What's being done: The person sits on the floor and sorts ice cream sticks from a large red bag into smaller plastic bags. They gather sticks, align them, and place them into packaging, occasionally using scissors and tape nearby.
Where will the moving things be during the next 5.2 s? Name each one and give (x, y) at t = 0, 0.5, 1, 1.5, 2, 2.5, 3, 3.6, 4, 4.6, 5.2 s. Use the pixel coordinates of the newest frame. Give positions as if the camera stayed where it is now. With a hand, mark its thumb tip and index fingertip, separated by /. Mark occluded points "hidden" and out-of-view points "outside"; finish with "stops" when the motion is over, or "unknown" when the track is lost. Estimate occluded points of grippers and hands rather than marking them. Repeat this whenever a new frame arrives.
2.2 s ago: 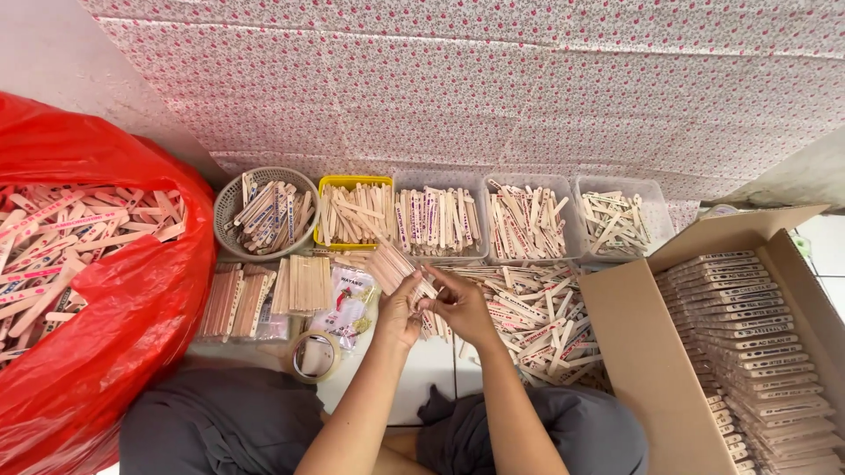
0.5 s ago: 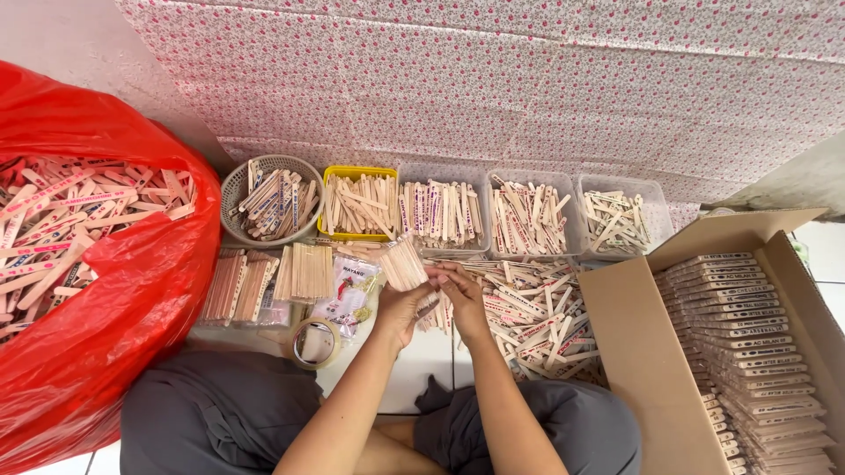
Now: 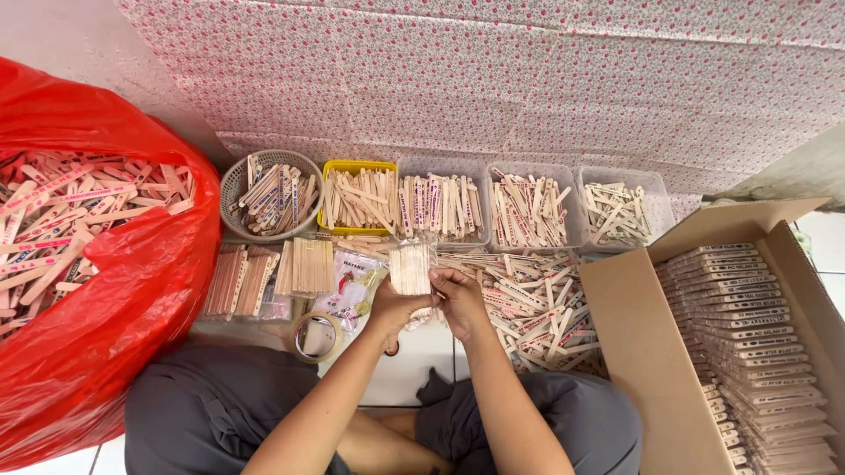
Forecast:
clear plastic packet of sticks: (409, 270) (401, 285) (378, 269) (353, 255) (352, 245) (357, 245) stops
small bunch of wooden sticks: hidden hidden (431, 294) (425, 281) (424, 274) (425, 275) (423, 272) (423, 273) (422, 272) (421, 272) (430, 272)
left hand: (443, 304)/(416, 274) (428, 301)/(400, 271) (393, 273)/(370, 260) (372, 246)/(347, 241) (371, 236)/(344, 228) (374, 234)/(346, 226) stops
right hand: (432, 272)/(432, 274) (421, 285)/(423, 280) (440, 272)/(441, 264) (418, 302)/(424, 294) (432, 288)/(433, 279) (425, 285)/(426, 282) (424, 283)/(428, 282) (427, 285)/(421, 286) (424, 283)/(424, 281) (424, 277)/(419, 271) (433, 273)/(434, 276)

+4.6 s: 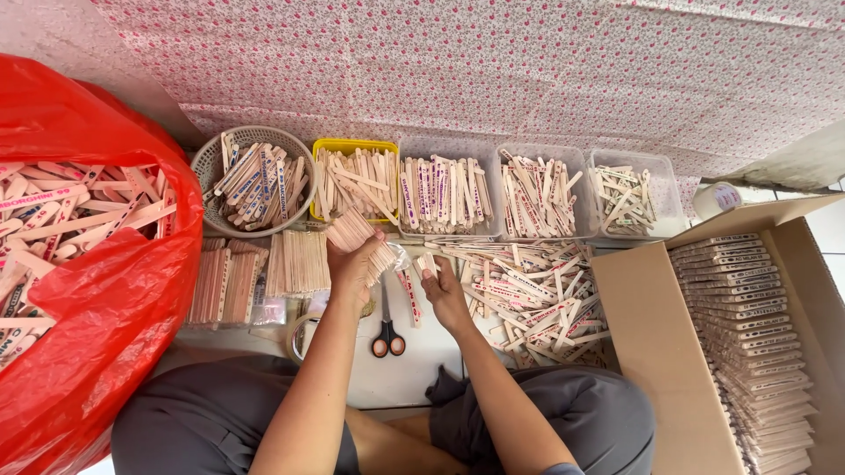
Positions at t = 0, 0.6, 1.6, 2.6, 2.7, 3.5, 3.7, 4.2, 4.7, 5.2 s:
right hand: (429, 271)/(423, 263) (440, 268)/(440, 270) (428, 274)/(428, 273) (435, 275)/(423, 274) (432, 275)/(421, 277) (431, 266)/(422, 280) (436, 265)/(426, 269) (427, 269)/(418, 284) (425, 271)/(420, 272) (432, 270)/(421, 276)

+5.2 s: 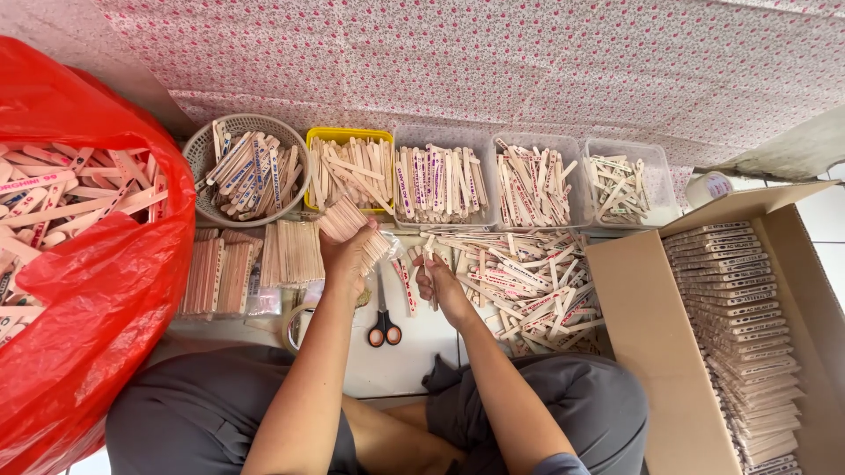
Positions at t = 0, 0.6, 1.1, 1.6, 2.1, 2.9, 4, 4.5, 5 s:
clear plastic packet of sticks: (354, 230) (359, 242) (364, 245) (365, 246) (366, 244) (379, 249) (385, 255) (401, 255) (395, 260)
small bunch of wooden sticks: (429, 264) (408, 283) (407, 272) (407, 269) (415, 265) (419, 264) (417, 258) hidden hidden
left hand: (376, 221)/(339, 214) (381, 226)/(353, 223) (379, 229)/(357, 224) (384, 230)/(360, 225) (387, 232)/(357, 223) (413, 255)/(357, 235) (406, 247)/(380, 237) (425, 258)/(402, 243) (426, 273)/(396, 250)
right hand: (427, 260)/(416, 265) (407, 293)/(403, 282) (413, 284)/(416, 275) (414, 282)/(408, 272) (419, 280)/(421, 255) (423, 281)/(439, 241) (436, 291)/(439, 275) (430, 279)/(436, 254) (439, 278)/(428, 256)

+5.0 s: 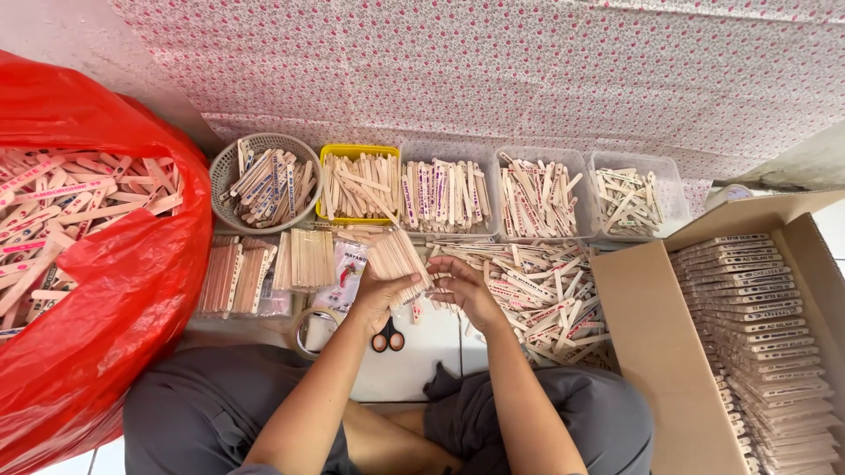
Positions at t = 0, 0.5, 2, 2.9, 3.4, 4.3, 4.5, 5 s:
clear plastic packet of sticks: (397, 263) (400, 276) (371, 259) (372, 255) (369, 253) (330, 256) (329, 259) (322, 260)
wooden ice cream stick: hidden hidden (459, 269) (407, 284) (397, 291) hidden hidden hidden
left hand: (426, 275)/(399, 254) (415, 276)/(395, 263) (383, 254)/(366, 253) (385, 249)/(366, 247) (384, 249)/(366, 247) (335, 244)/(321, 254) (331, 256)/(319, 268) (323, 252)/(318, 264)
right hand: (438, 280)/(429, 260) (424, 283)/(427, 264) (486, 245)/(461, 269) (414, 296)/(412, 290) (405, 302)/(400, 293) (412, 272)/(412, 258) (376, 214)/(375, 208) (359, 195)/(369, 193)

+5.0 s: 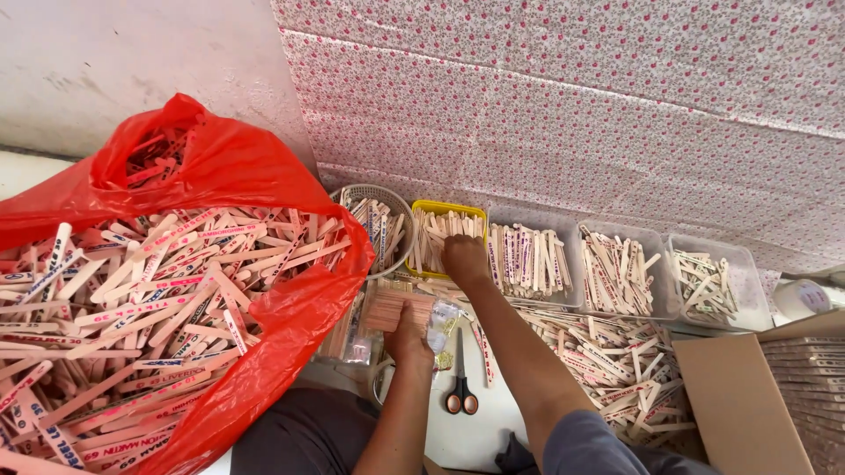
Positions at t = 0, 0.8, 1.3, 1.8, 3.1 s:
right hand: (441, 250)/(449, 249) (460, 216)/(461, 216) (444, 256)/(448, 254) (436, 256)/(453, 248) (427, 248)/(443, 243)

